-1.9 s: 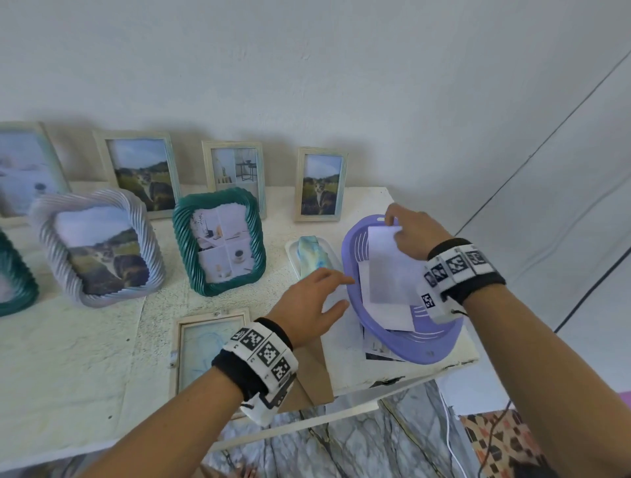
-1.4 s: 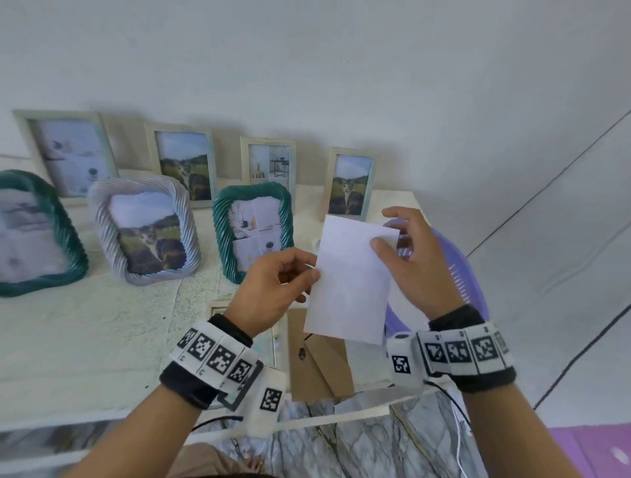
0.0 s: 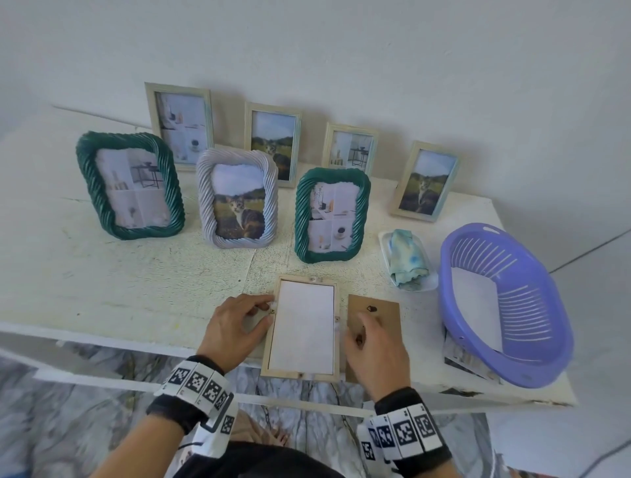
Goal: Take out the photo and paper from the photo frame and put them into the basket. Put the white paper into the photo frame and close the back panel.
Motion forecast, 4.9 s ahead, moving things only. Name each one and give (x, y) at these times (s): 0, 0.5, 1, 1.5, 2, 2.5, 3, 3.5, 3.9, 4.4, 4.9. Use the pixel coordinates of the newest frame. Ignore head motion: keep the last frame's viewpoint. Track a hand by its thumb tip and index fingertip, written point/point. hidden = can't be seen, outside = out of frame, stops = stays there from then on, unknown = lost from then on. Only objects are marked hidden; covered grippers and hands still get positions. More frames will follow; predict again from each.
brown back panel: (374, 325) (376, 327) (298, 327) stops
left hand: (271, 318)/(274, 299) (270, 317)/(273, 298) (272, 317)/(273, 298) (271, 317)/(273, 299) (270, 317)/(274, 301) (270, 318)/(284, 309) (273, 321)/(277, 296) stops
right hand: (344, 324)/(354, 313) (371, 336)/(389, 324) (295, 328)/(314, 309) (341, 329)/(330, 318) (329, 325)/(338, 320) (327, 320)/(341, 321) (321, 294)/(317, 272) (328, 306)/(310, 285) (295, 376)/(306, 312) (305, 374)/(306, 334) (306, 351)/(305, 333)

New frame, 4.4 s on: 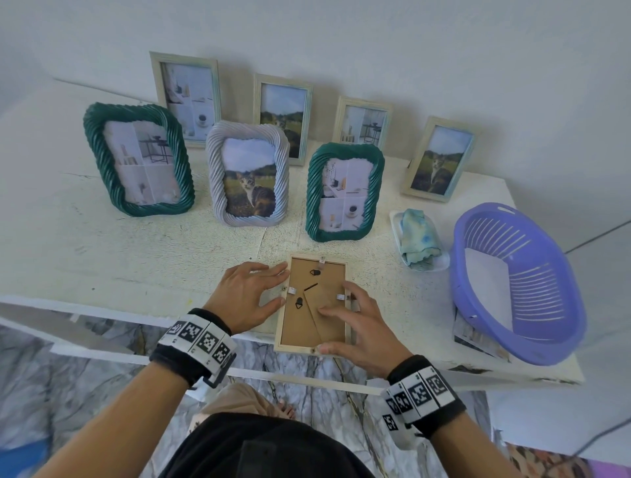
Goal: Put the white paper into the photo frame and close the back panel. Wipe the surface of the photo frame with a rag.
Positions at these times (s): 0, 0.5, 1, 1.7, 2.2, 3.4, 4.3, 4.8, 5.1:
light wooden photo frame: (314, 305) (314, 305) (363, 298) (326, 291) (306, 283) (324, 288) (322, 287) (318, 283) (322, 287)
white paper with cat photo on one side: hidden hidden hidden (326, 291) (306, 283) (322, 288) (322, 286) (317, 283) (322, 286)
blue-green rag: (418, 238) (418, 238) (418, 238) (418, 238) (407, 222) (333, 254) (333, 253) (337, 260) (343, 251)
left hand: (284, 299)/(290, 272) (289, 295)/(291, 273) (336, 245)/(355, 246) (304, 258)/(302, 235) (271, 253)/(275, 224) (301, 254)/(295, 221) (296, 254)/(291, 220) stops
right hand: (319, 349)/(318, 311) (319, 327)/(317, 310) (375, 281)/(362, 269) (385, 261)/(380, 253) (408, 235)/(413, 219) (334, 264)/(328, 247) (337, 262)/(337, 254) (331, 262)/(334, 259) (341, 254)/(343, 246)

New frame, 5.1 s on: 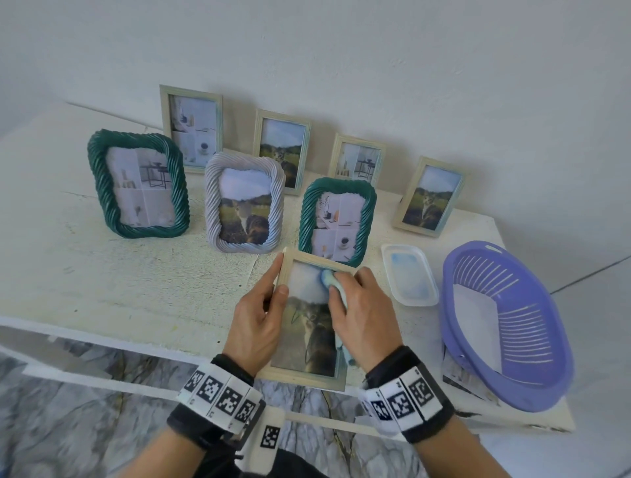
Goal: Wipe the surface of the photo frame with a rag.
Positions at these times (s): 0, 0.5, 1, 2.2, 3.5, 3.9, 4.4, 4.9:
light wooden photo frame: (309, 319) (307, 319) (309, 319) (304, 315) (305, 314) (303, 310) (305, 312) (301, 290)
white paper with cat photo on one side: (309, 319) (302, 319) (305, 319) (304, 315) (305, 314) (303, 310) (305, 312) (301, 290)
blue-green rag: (331, 284) (305, 307) (303, 299) (312, 294) (324, 319) (314, 341) (330, 313) (318, 313)
left hand: (282, 285)/(279, 251) (280, 284)/(279, 250) (285, 282)/(280, 251) (276, 282)/(273, 249) (277, 280)/(275, 251) (277, 275)/(275, 247) (275, 278)/(271, 248) (268, 260)/(263, 232)
right hand: (330, 286)/(333, 279) (305, 313)/(296, 298) (313, 307)/(306, 296) (323, 309)/(313, 289) (321, 330)/(311, 312) (321, 354)/(307, 340) (325, 321)/(327, 314) (323, 321)/(320, 313)

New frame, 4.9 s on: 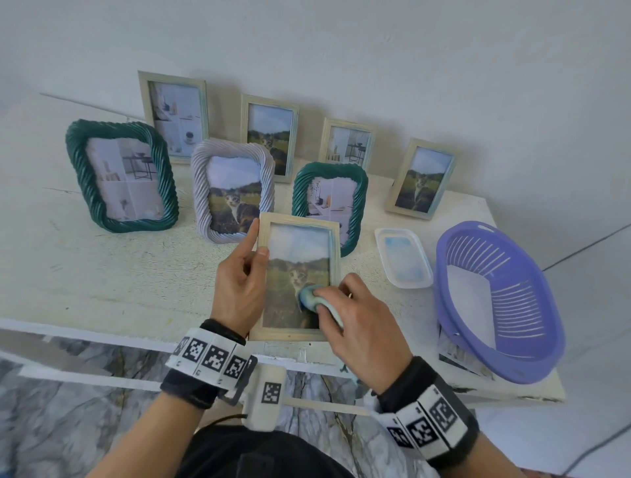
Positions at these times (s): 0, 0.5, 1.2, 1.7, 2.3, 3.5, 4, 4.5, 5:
light wooden photo frame: (296, 277) (294, 277) (289, 275) (302, 292) (294, 299) (277, 291) (295, 301) (291, 302) (310, 303)
white paper with cat photo on one side: (296, 277) (293, 277) (289, 275) (302, 292) (294, 297) (277, 291) (289, 301) (299, 302) (310, 302)
blue-green rag: (314, 299) (309, 277) (292, 311) (319, 266) (285, 333) (401, 257) stops
left hand: (261, 248)/(254, 220) (264, 248)/(258, 219) (261, 242)/(256, 216) (273, 258)/(270, 228) (265, 267)/(262, 235) (242, 259)/(242, 242) (300, 276)/(288, 251) (300, 269)/(302, 270) (247, 245)/(281, 263)
right hand: (319, 306)/(315, 298) (313, 287)/(305, 274) (307, 321)/(291, 316) (325, 273)/(324, 266) (295, 340)/(279, 332) (361, 259)/(351, 254) (318, 300)/(304, 280) (308, 310)/(310, 298) (352, 278)/(325, 309)

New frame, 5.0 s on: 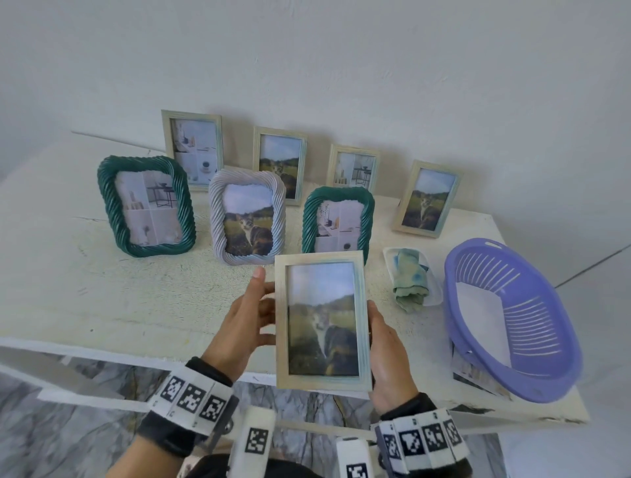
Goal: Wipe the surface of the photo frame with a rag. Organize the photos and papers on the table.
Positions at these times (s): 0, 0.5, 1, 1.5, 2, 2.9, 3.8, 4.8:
light wooden photo frame: (322, 321) (262, 284) (47, 62) (61, 114) (82, 131) (75, 118) hidden hidden
white paper with cat photo on one side: (322, 320) (262, 284) (48, 63) (61, 114) (82, 131) (76, 118) hidden hidden
purple plastic basket: (513, 319) (513, 319) (513, 319) (513, 319) (513, 319) (513, 319) (513, 312) (534, 306)
left hand: (263, 266)/(294, 283) (201, 219)/(258, 255) outside/(49, 43) (22, 71)/(58, 98) (49, 92)/(82, 121) (170, 251)/(177, 243) (439, 326)/(443, 312) (472, 334)/(468, 300)
right hand: (362, 296)/(336, 327) (312, 250)/(292, 277) (106, 28)/(104, 11) (97, 83)/(104, 87) (115, 107)/(118, 103) (219, 228)/(214, 225) (514, 332)/(503, 305) (597, 341)/(582, 314)

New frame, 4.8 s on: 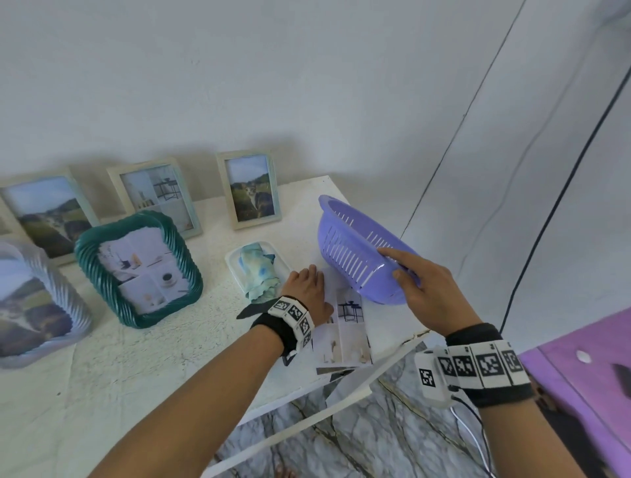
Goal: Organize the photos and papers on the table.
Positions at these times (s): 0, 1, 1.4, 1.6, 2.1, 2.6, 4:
purple plastic basket: (367, 251) (354, 278) (354, 278) (354, 278) (354, 278) (354, 278) (346, 268)
stack of printed photos: (341, 325) (316, 398) (317, 412) (308, 410) (232, 330) (242, 333) (336, 279)
left hand: (329, 300)/(319, 269) (302, 365)/(294, 322) (299, 379)/(291, 334) (278, 373)/(260, 325) (196, 345)/(208, 327) (238, 351)/(223, 335) (303, 284)/(301, 286)
right hand: (397, 270)/(381, 251) (366, 380)/(361, 383) (334, 411)/(329, 406) (326, 403)/(321, 399) (263, 338)/(253, 322) (261, 344)/(256, 335) (389, 257)/(387, 247)

